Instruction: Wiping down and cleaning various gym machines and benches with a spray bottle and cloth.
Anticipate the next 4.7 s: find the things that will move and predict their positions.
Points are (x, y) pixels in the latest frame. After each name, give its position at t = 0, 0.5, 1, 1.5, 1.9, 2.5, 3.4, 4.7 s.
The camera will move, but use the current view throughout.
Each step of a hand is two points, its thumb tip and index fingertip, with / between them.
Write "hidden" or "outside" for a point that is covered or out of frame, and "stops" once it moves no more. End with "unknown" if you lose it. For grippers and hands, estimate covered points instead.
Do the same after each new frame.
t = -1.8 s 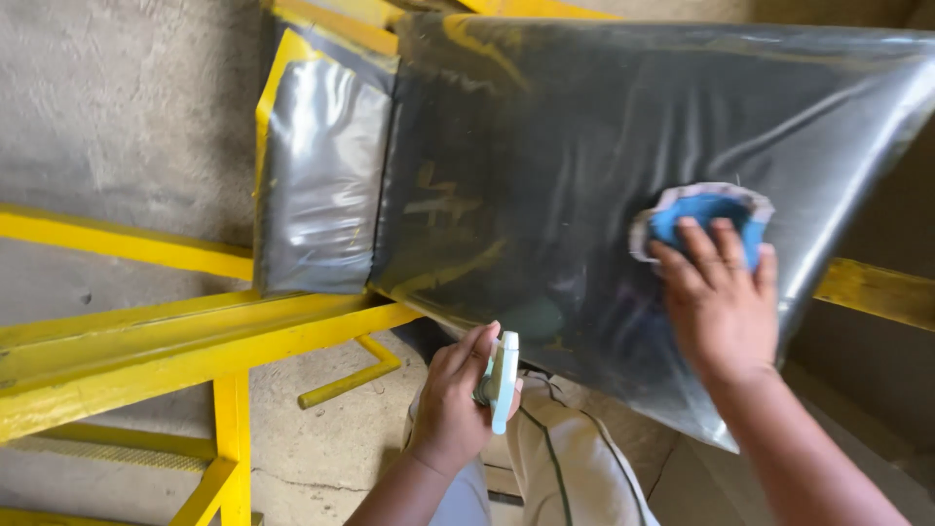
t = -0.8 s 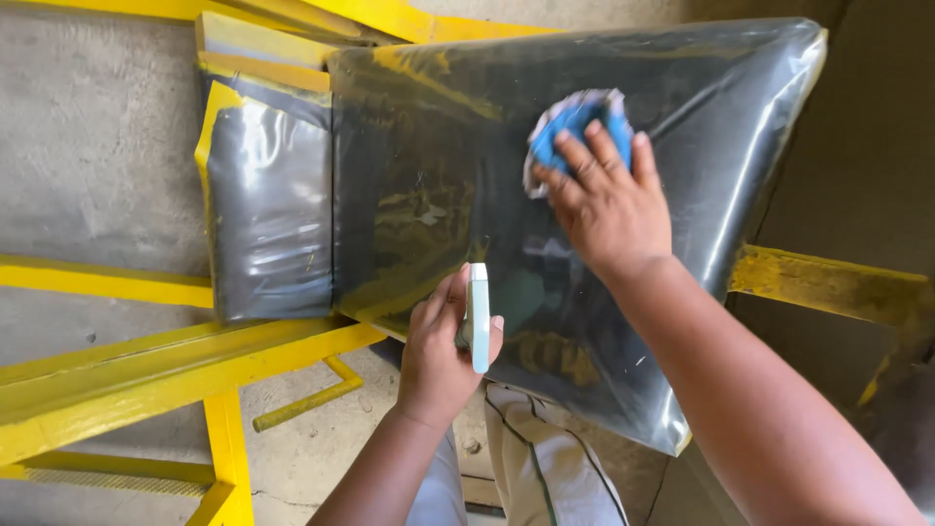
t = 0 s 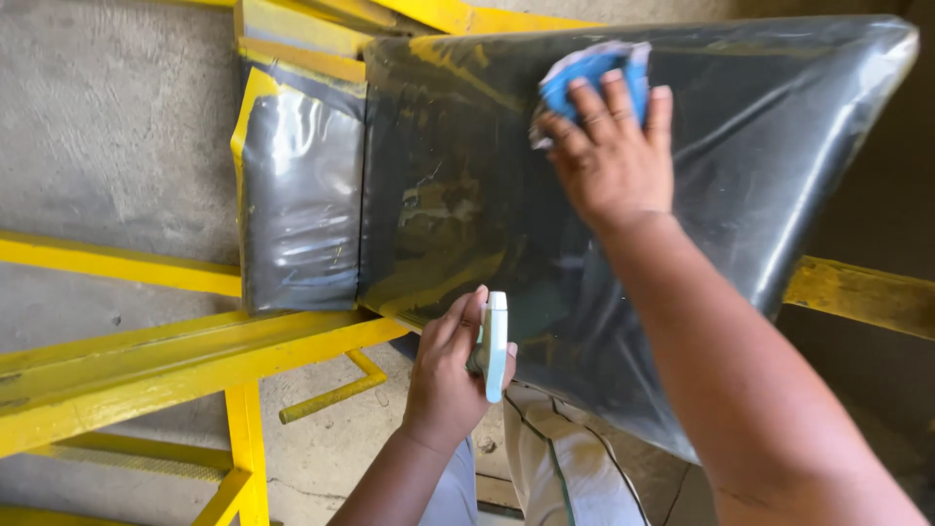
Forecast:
pale green spray bottle: (491, 348) (575, 389) (616, 451) (587, 436) (503, 405) (445, 384) (513, 512) outside
blue and lilac cleaning cloth: (593, 91) (731, 252) (691, 395) (692, 329) (593, 299) (440, 263) (655, 355) outside
left hand: (509, 346)/(477, 285) (590, 391)/(575, 326) (625, 457)/(628, 394) (589, 446)/(589, 387) (513, 412)/(492, 365) (457, 384)/(426, 346) (528, 518)/(508, 455) outside
right hand: (555, 154)/(552, 118) (676, 283)/(726, 243) (675, 425)/(706, 384) (709, 380)/(650, 354) (597, 347)/(564, 321) (454, 309)/(444, 300) (635, 390)/(626, 361) outside

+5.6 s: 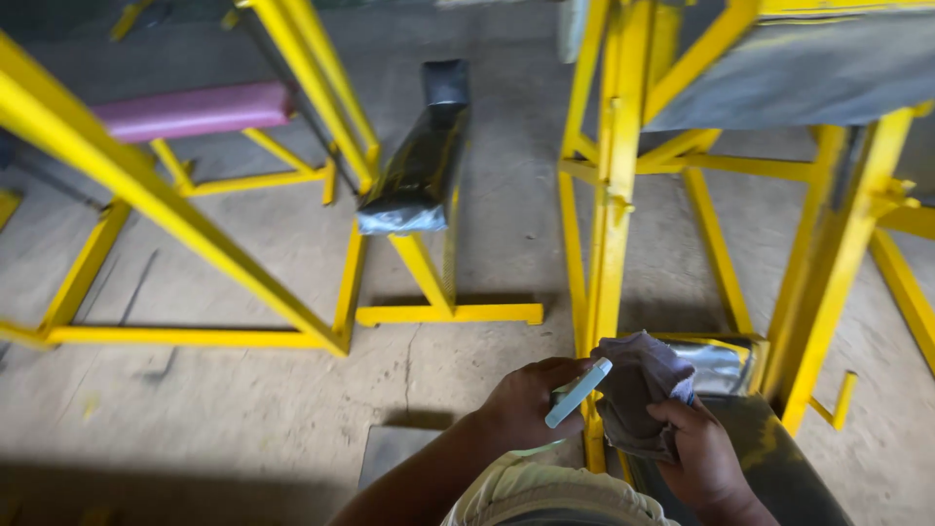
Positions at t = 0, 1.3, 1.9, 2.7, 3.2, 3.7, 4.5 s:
pale green spray bottle: (576, 394) (349, 274) (349, 265) (348, 272) (332, 300) (305, 296) (299, 294)
blue and lilac cleaning cloth: (643, 392) (468, 255) (406, 212) (314, 216) (347, 228) (340, 251) (342, 248)
left hand: (577, 420)/(594, 360) (358, 268)/(362, 240) (357, 261)/(351, 246) (358, 277)/(341, 260) (340, 301)/(326, 287) (311, 295)/(297, 282) (304, 296)/(292, 281)
right hand: (661, 412)/(643, 384) (470, 252)/(469, 246) (406, 200)/(407, 202) (336, 221)/(306, 214) (354, 246)/(335, 238) (349, 267)/(344, 258) (345, 266)/(337, 261)

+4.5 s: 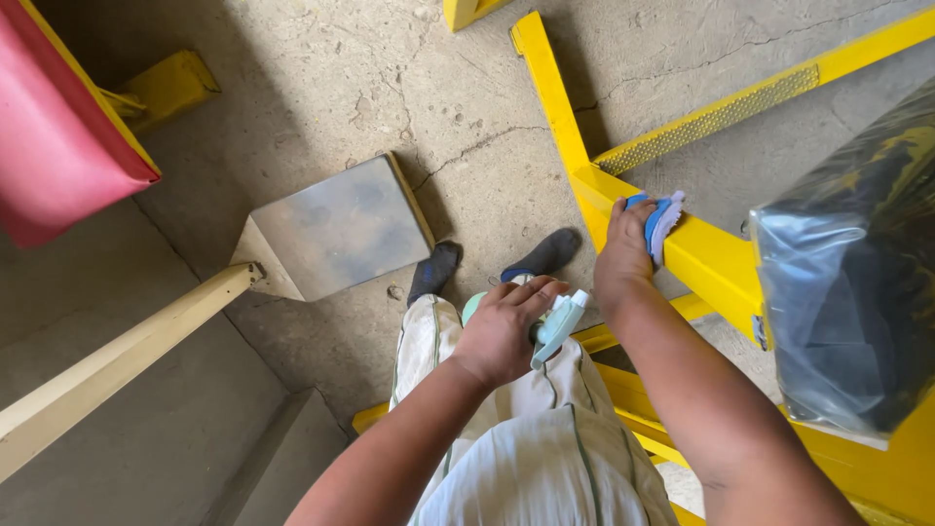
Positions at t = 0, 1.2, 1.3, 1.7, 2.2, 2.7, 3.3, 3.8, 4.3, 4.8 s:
pale green spray bottle: (551, 327) (597, 305) (605, 307) (615, 338) (650, 360) (684, 389) (750, 433) (754, 447) (721, 440) (743, 416)
blue and lilac cleaning cloth: (654, 222) (659, 229) (678, 235) (639, 296) (702, 290) (705, 296) (832, 371) (796, 343) (792, 364) (755, 340)
left hand: (553, 338)/(568, 289) (594, 318)/(622, 263) (606, 324)/(632, 267) (624, 356)/(645, 298) (662, 376)/(686, 317) (693, 410)/(725, 349) (768, 459)/(785, 385) (772, 470)/(783, 396) (739, 461)/(752, 389) (762, 444)/(775, 371)
right hand: (622, 251)/(622, 218) (605, 247)/(621, 218) (615, 254)/(637, 227) (602, 307)/(604, 270) (693, 289)/(700, 270) (690, 307)/(704, 290) (803, 418)/(868, 371) (810, 346)/(794, 308) (882, 364)/(849, 325) (769, 375)/(758, 353)

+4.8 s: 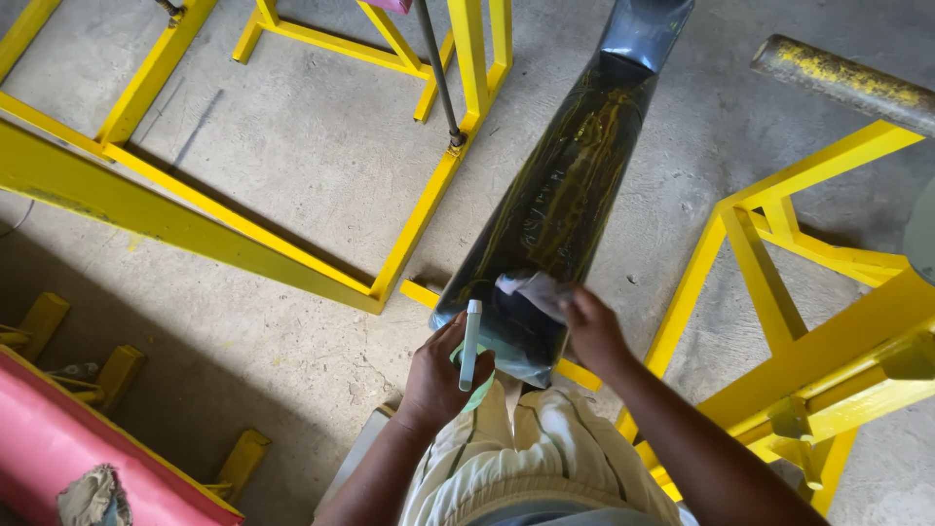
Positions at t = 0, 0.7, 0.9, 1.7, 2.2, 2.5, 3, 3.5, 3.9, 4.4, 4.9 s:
pale green spray bottle: (469, 351) (466, 317) (462, 311) (466, 293) (458, 313) (445, 331) (471, 329) (474, 349) (461, 357) (455, 352) (466, 334)
blue and lilac cleaning cloth: (538, 294) (572, 261) (580, 258) (560, 268) (553, 304) (568, 250) (547, 347) (592, 310) (548, 321) (555, 252) (538, 324)
left hand: (491, 359)/(472, 313) (484, 331)/(487, 284) (478, 323)/(486, 275) (480, 308)/(487, 252) (470, 326)/(477, 276) (454, 343)/(461, 297) (473, 343)/(485, 306) (470, 364)/(471, 340) (455, 373)/(468, 342) (458, 364)/(468, 327) (467, 351)/(482, 311)
right hand: (560, 308)/(553, 299) (545, 265)/(557, 241) (548, 249)/(570, 231) (580, 301)/(582, 295) (520, 319)/(528, 287) (530, 248)/(539, 227) (559, 354)/(544, 359) (615, 322)/(603, 308) (510, 348)/(502, 321) (510, 282)/(526, 279) (498, 361)/(494, 328)

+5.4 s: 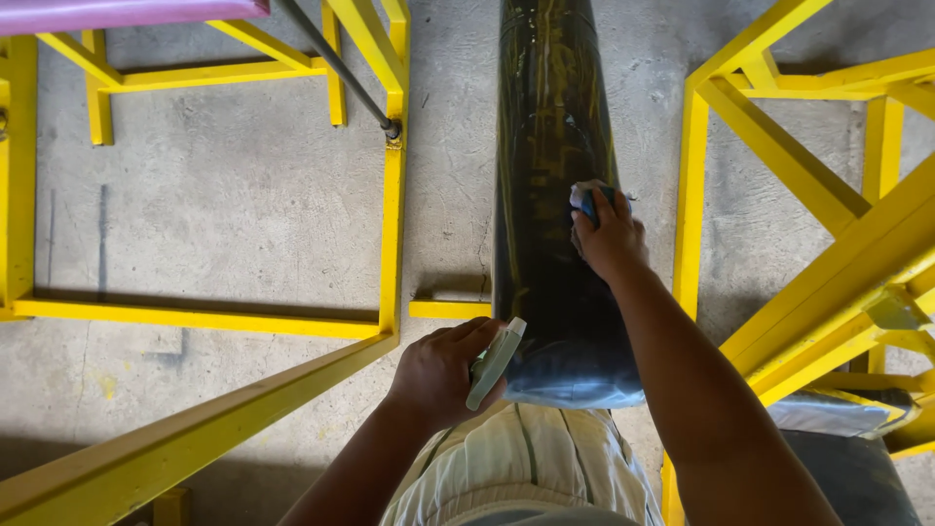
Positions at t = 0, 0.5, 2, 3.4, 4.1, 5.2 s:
pale green spray bottle: (494, 364) (511, 362) (564, 374) (432, 298) (493, 302) (534, 268)
blue and lilac cleaning cloth: (596, 205) (602, 335) (653, 291) (529, 282) (557, 263) (543, 301)
left hand: (502, 379)/(500, 322) (516, 384)/(518, 323) (585, 391)/(560, 332) (438, 322)/(453, 267) (498, 328)/(506, 264) (537, 287)/(560, 252)
right hand: (574, 214)/(596, 188) (566, 363)/(583, 314) (675, 265)/(634, 257) (492, 310)/(493, 272) (525, 282)/(523, 254) (512, 334)/(509, 292)

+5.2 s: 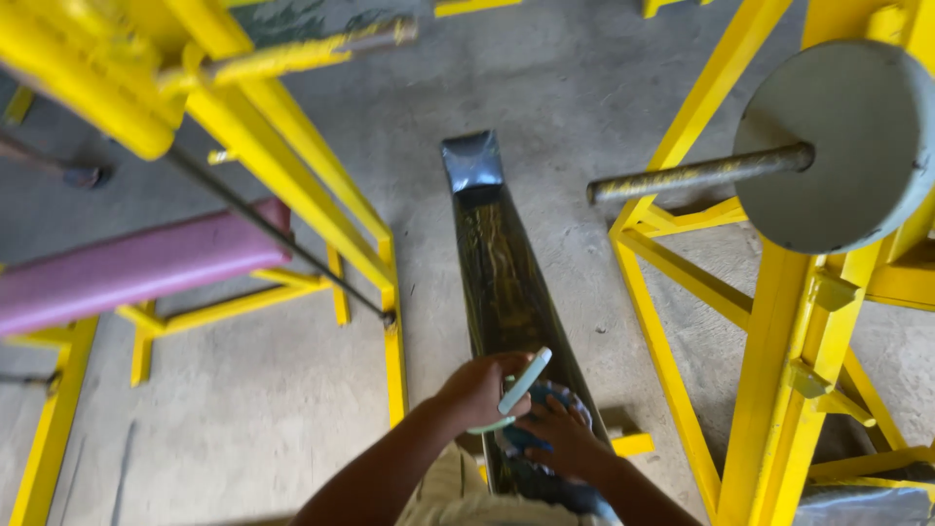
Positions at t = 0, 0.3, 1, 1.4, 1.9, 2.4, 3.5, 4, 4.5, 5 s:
pale green spray bottle: (519, 387) (508, 366) (506, 339) (451, 321) (454, 327) (448, 320) (442, 322) (445, 319) (447, 316) (458, 312)
blue and lilac cleaning cloth: (544, 419) (528, 415) (558, 422) (534, 359) (561, 415) (562, 374) (513, 392) (510, 394) (504, 373) (504, 334)
left hand: (525, 401)/(535, 369) (509, 382)/(528, 351) (504, 353)/(516, 335) (451, 333)/(471, 313) (457, 335)/(478, 317) (451, 330)/(473, 309) (446, 328)/(466, 309) (450, 325)/(469, 306) (458, 320)/(476, 303) (464, 317)/(480, 300)
right hand: (527, 458)/(513, 420) (500, 444)/(498, 414) (523, 437)/(540, 400) (503, 363)/(521, 342) (531, 414)/(565, 400) (536, 361)/(565, 356) (481, 412)/(490, 383) (472, 408)/(485, 382) (465, 384)/(477, 360) (469, 341)/(480, 321)

